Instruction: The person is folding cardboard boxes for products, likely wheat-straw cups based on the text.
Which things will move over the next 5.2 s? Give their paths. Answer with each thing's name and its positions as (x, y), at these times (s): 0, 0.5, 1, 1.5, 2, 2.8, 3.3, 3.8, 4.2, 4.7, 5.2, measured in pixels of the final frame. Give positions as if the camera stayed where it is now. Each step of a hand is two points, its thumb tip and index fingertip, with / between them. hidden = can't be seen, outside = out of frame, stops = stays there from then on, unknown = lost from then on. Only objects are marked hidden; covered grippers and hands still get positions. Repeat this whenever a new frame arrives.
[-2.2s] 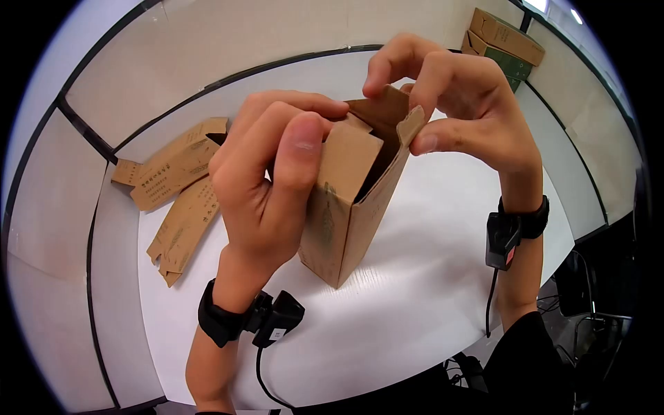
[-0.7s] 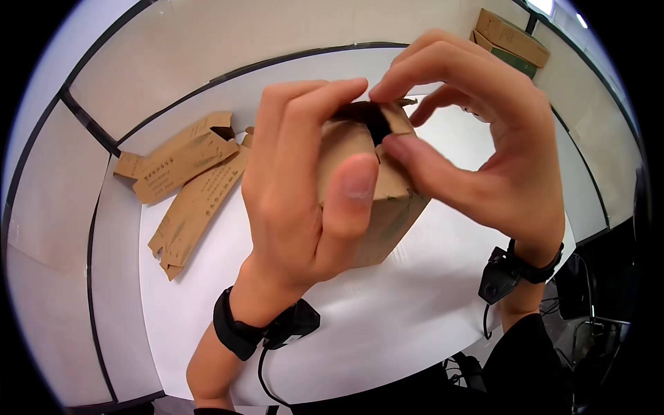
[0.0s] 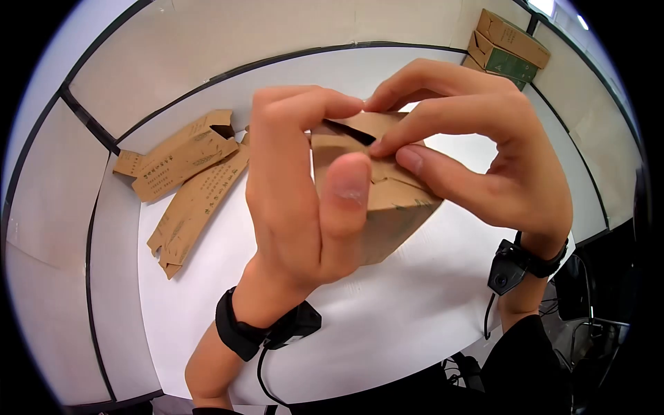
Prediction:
brown cardboard cup box: (373, 185) (382, 186) (378, 164) (539, 1) (534, 11) (529, 20) (529, 20) (529, 20) hidden hidden hidden
brown cardboard cup box: (196, 207) (196, 207) (196, 207) (196, 207) (196, 207) (196, 207) (211, 196) (390, 188) (392, 157) (386, 161) (366, 170)
left hand: (354, 168)/(339, 99) (375, 170)/(351, 108) (357, 172)/(336, 96) (403, 188)/(414, 177) unknown
right hand: (416, 163)/(397, 151) (417, 178)/(409, 152) (416, 205)/(367, 90) unknown

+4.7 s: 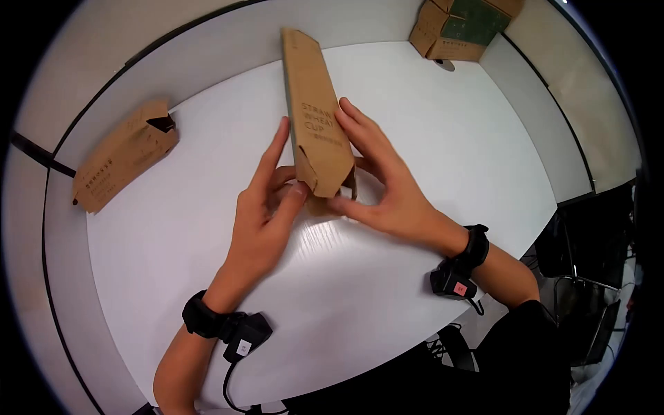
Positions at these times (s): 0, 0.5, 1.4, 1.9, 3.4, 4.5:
brown cardboard cup box: (316, 119) (289, 129) (307, 135) (310, 133) (316, 139) (302, 134)
left hand: (298, 194)/(278, 122) (301, 190)/(275, 122) (300, 179)/(291, 143) (303, 190)/(290, 145) (328, 221)/(320, 160) (277, 190)/(290, 149)
right hand: (334, 202)/(338, 109) (348, 173)/(340, 157) (335, 190)/(343, 163) (333, 192)/(342, 153) (344, 194)/(342, 125) (336, 204)/(331, 182)

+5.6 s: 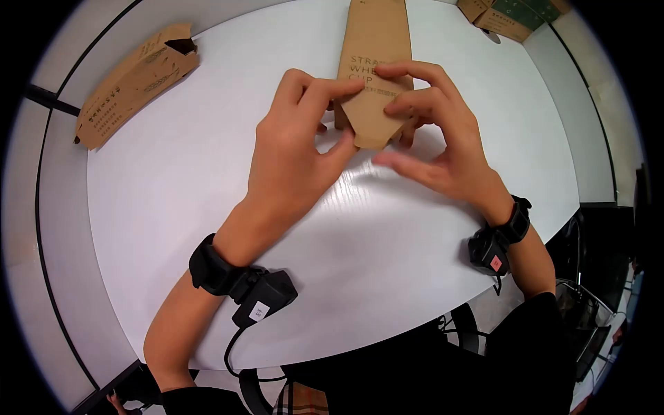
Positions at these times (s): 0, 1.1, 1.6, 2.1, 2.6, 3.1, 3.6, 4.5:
brown cardboard cup box: (376, 57) (381, 56) (381, 56) (376, 55) (378, 60) (398, 38) (465, 61) (463, 81)
left hand: (345, 125)/(358, 85) (353, 125)/(375, 88) (352, 129)/(378, 86) (356, 114)/(350, 70) (367, 119)/(328, 58) (404, 80)/outside (445, 159)/outside unknown
right hand: (378, 157)/(392, 107) (397, 113)/(399, 84) (402, 107)/(402, 80) (399, 124)/(388, 75) (421, 73)/(416, 66) (388, 182)/(421, 49) unknown

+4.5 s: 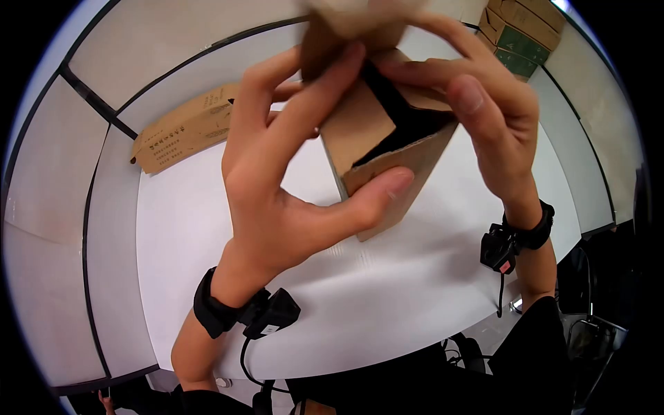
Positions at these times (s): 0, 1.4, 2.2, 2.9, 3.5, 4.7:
brown cardboard cup box: (382, 140) (369, 132) (367, 130) hidden hidden hidden
left hand: (389, 177)/(344, 51) (378, 166)/(340, 71) (356, 156)/(345, 65) (413, 239)/(417, 207) (410, 243)/(416, 215) (186, 165)/(167, 123)
right hand: (410, 89)/(381, 35) (414, 136)/(409, 101) (387, 158)/(392, 79) unknown

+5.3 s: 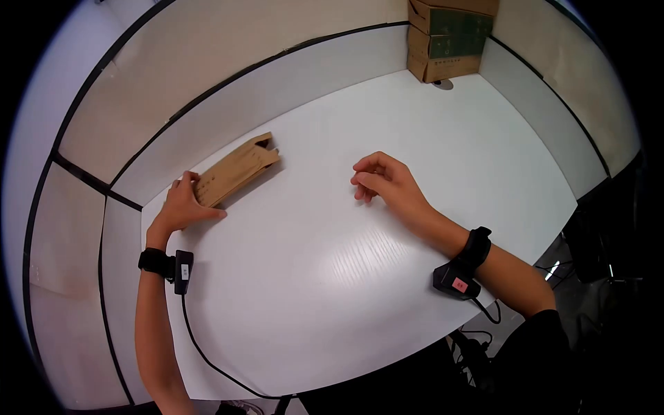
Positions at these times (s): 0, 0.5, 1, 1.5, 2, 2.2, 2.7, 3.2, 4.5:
brown cardboard cup box: (234, 171) (343, 190) (348, 162) (312, 155) (323, 153) (312, 153) (317, 142) (324, 128) (319, 133)
left hand: (221, 215)/(197, 178) (323, 190)/(294, 174) (355, 222)/(317, 162) (336, 205)/(289, 154) (328, 205)/(304, 161) (320, 201)/(293, 160) (316, 194)/(307, 166) (318, 200)/(317, 173) (325, 209)/(311, 167)
right hand: (360, 175)/(355, 170) (348, 183)/(366, 142) (386, 155)/(379, 130) (347, 205)/(337, 158) (349, 222)/(347, 179) (347, 251)/(331, 189) (349, 214)/(336, 190) (356, 189)/(355, 165) (360, 183)/(356, 174)

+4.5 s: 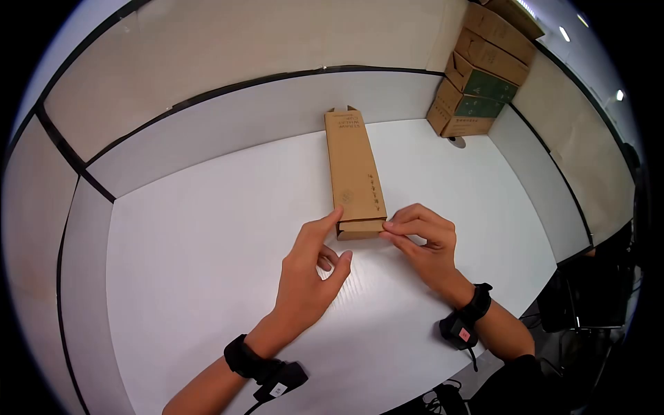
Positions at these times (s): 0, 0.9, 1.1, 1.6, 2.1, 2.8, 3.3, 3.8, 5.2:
brown cardboard cup box: (354, 173) (337, 176) (345, 183) (386, 180) (390, 244) (356, 236) (375, 235) (347, 230) (338, 228)
left hand: (346, 258)/(340, 209) (333, 235)/(330, 230) (333, 238)/(324, 227) (358, 268)/(328, 213) (374, 280)/(353, 182) (354, 276)/(303, 250) (382, 286)/(359, 244) (329, 265)/(350, 204) (352, 268)/(324, 194)
right hand: (385, 235)/(386, 226) (376, 223)/(382, 212) (376, 229)/(381, 213) (378, 260)/(382, 192) (416, 272)/(453, 154) (377, 283)/(396, 214) (375, 300)/(408, 223) (425, 253)/(448, 171) (383, 288)/(395, 204)

